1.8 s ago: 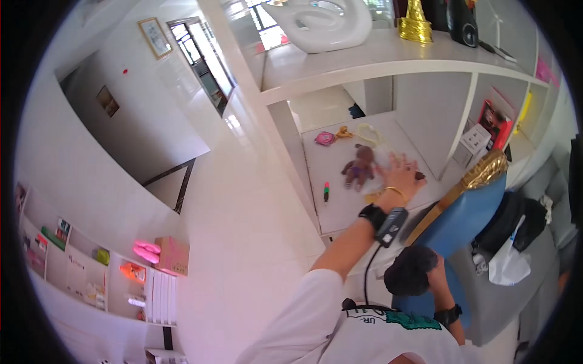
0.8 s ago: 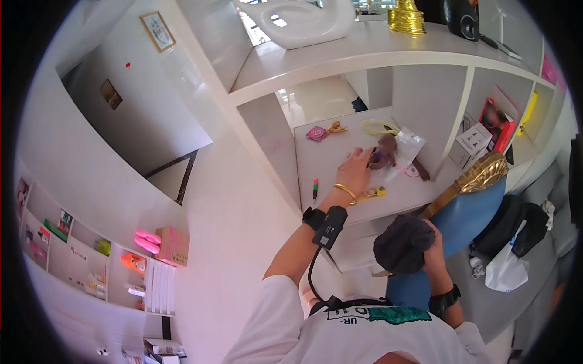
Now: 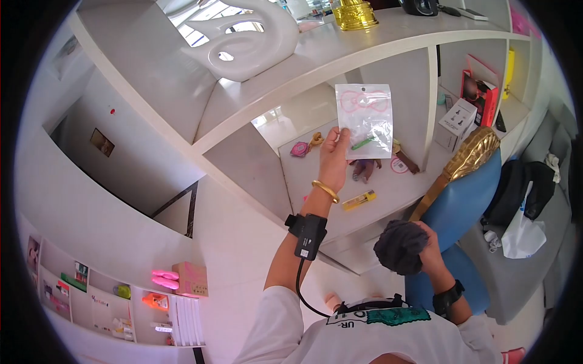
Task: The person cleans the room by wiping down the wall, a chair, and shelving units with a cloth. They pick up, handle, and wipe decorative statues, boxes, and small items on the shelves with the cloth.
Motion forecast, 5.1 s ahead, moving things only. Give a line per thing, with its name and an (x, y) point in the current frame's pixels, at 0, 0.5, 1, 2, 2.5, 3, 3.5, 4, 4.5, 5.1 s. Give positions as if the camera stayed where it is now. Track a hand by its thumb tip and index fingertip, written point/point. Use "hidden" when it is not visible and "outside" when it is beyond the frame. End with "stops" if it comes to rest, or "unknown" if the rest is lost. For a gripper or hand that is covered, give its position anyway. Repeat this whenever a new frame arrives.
dark gray cloth: (400, 247) (413, 252) (413, 252) (340, 209) (299, 191) (294, 182) (335, 225) (373, 263) (374, 246) (347, 267)
white plastic zip pouch: (365, 121) (385, 120) (388, 146) stops
pink and green marker: (305, 198) (305, 198) (305, 198) (313, 211) (298, 240) (283, 244) (311, 218) (327, 194) (340, 174) (340, 174)
yellow utility knife: (359, 200) (359, 200) (359, 200) (302, 227) (273, 257) (249, 259) (290, 239) (335, 189) (322, 204) (322, 204)
left hand: (346, 126)/(351, 128) (372, 129)/(376, 124) (360, 169)/(360, 149) (311, 219)/(306, 218) (295, 247)/(292, 245) (281, 250)/(278, 252) (308, 229)/(304, 222) (335, 180)/(334, 171) (347, 197)/(338, 179) (323, 235)/(331, 233)
right hand: (406, 237)/(405, 226) (420, 246)/(419, 230) (424, 241)/(423, 227) (348, 217)/(332, 191) (311, 196)/(295, 186) (305, 186)/(293, 174) (345, 233)/(329, 218) (387, 249)/(376, 234) (400, 239)/(376, 221) (413, 273)/(364, 251)

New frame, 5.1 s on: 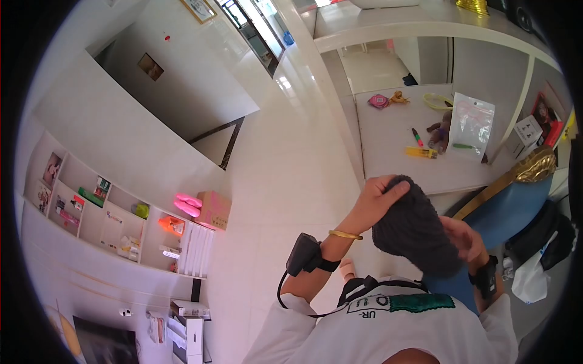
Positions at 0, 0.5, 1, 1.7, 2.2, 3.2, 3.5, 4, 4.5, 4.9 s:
dark gray cloth: (414, 227) (398, 190) (389, 167) (402, 168) (379, 126) (373, 95) (370, 89) (361, 109) (370, 142) (363, 74)
left hand: (405, 186)/(410, 187) (355, 192)/(353, 184) (311, 244)/(311, 241) (330, 233)/(330, 230) (311, 247)/(309, 245) (324, 224)/(323, 218) (327, 209)/(325, 200) (341, 169)/(339, 149) (346, 196)/(348, 177) (322, 198)/(326, 180)
right hand: (472, 253)/(428, 218) (396, 183)/(392, 174) (364, 122)/(362, 121) (369, 171)/(376, 173) (353, 98)/(354, 104) (336, 59)/(328, 65) (333, 70)/(325, 74) (328, 135)/(323, 109) (347, 153)/(336, 136) (343, 77)/(340, 54)

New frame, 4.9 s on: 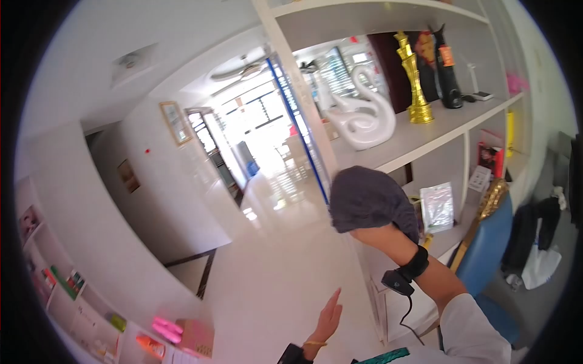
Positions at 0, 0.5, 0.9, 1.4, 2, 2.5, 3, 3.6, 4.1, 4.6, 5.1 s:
dark gray cloth: (369, 200) (417, 177) (467, 146) (495, 126) (511, 71) (509, 85) (505, 73) (502, 73) (501, 73) (501, 78) (498, 77)
left hand: (339, 304)/(337, 290) (354, 259)/(336, 231) (419, 202)/(409, 173) (475, 144)/(472, 114) (472, 137)/(468, 116) (472, 141)/(467, 117) (470, 141)/(467, 117) (469, 141)/(466, 116) (467, 141)/(465, 116) (466, 138)/(464, 116) (466, 136)/(464, 116)
right hand: (356, 205)/(352, 189) (403, 198)/(396, 178) (463, 162)/(455, 145) (485, 134)/(482, 117) (501, 71)/(495, 59) (501, 79)/(495, 69) (496, 68)/(490, 61) (495, 70)/(491, 66) (493, 73)/(490, 69) (490, 76)/(487, 72) (489, 79)/(486, 75)

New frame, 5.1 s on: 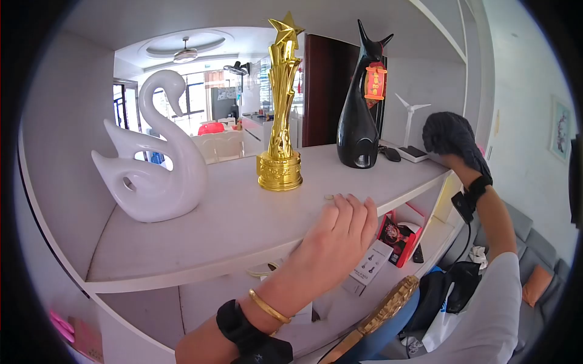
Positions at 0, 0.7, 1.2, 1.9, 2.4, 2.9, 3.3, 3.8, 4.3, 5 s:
dark gray cloth: (451, 136) (466, 165) (425, 174) (272, 232) (183, 302) (433, 208) (452, 191) (411, 301) (118, 321) (82, 275)
left hand: (354, 234)/(362, 200) (357, 245)/(372, 200) (359, 259)/(371, 228) (167, 333)/(161, 332) (142, 358)/(138, 357) (124, 311)/(78, 274) (126, 297)/(119, 285) (142, 316)/(126, 291) (100, 344)/(97, 329) (139, 306)/(145, 298)
right hand: (436, 135)/(433, 129) (447, 170)/(442, 164) (411, 180)/(408, 180) (222, 269)/(235, 249) (138, 323)/(135, 295) (409, 207)/(412, 186) (445, 172)/(443, 159) (516, 260)/(500, 234) (115, 322)/(108, 302) (96, 295)/(83, 267)

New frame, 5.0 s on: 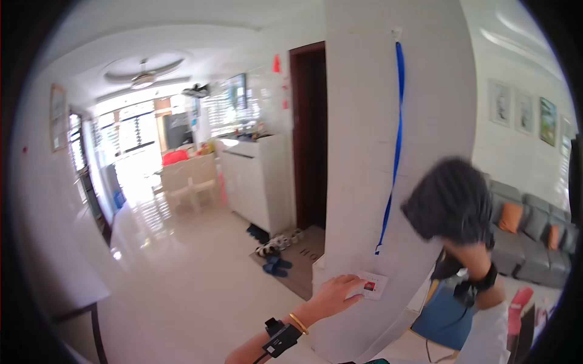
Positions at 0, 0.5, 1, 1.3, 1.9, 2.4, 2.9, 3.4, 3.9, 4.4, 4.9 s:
dark gray cloth: (449, 205) (466, 208) (470, 218) (474, 183) (465, 252) outside (366, 175) (329, 283) (332, 326) (316, 320) (293, 251)
left hand: (359, 295)/(362, 281) (269, 301)/(277, 291) (244, 289)/(251, 282) (257, 280)/(265, 274) (269, 286)/(278, 281) (263, 279)/(268, 273) (279, 277)/(286, 271) (238, 272)/(245, 269) (272, 249)/(279, 247) (321, 246)/(340, 236) (345, 254)/(359, 255)
right hand: (443, 225)/(441, 205) (462, 213)/(465, 193) (465, 203)/(472, 187) (464, 200)/(471, 185) (461, 242)/(471, 227) outside (329, 122)/(335, 95) (317, 276)/(329, 271) (327, 317)/(336, 315) (317, 315)/(322, 317) (297, 248)/(303, 250)

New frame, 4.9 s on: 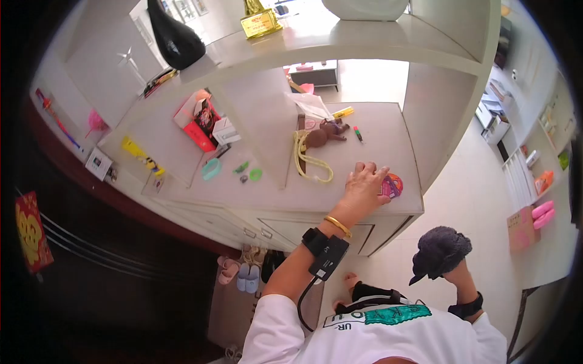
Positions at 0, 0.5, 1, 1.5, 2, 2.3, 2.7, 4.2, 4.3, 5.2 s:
dark gray cloth: (441, 251) (414, 206) (421, 208) (408, 186) (385, 179) (396, 179) (355, 193) (398, 204) (408, 193) (380, 190)
purple-pink patterned card: (390, 188) (379, 152) (382, 133) stops
orange-pink patterned card: (397, 181) (397, 181) (397, 181) (387, 144) stops
pink patterned card: hidden hidden hidden (386, 160) (333, 167) (338, 150) hidden (334, 148) stops
pale yellow cord: (311, 160) (311, 160) (311, 160) (311, 160) (301, 147) (302, 140) (301, 135) (315, 150) stops
left hand: (387, 196)/(387, 170) (377, 153)/(382, 138) (386, 162)/(399, 146) (363, 144)/(371, 133) (326, 177)/(333, 159) (333, 159)/(339, 152) (335, 141)/(333, 129) (317, 198)/(318, 191) (338, 196)/(341, 185) (250, 190)/(243, 174)
right hand: (424, 260)/(426, 245) (398, 218)/(396, 198) (405, 214)/(407, 197) (395, 199)/(393, 183) (361, 190)/(361, 176) (381, 184)/(382, 171) (324, 209)/(319, 198) (390, 219)/(384, 200) (421, 177)/(403, 173) (367, 209)/(369, 193)

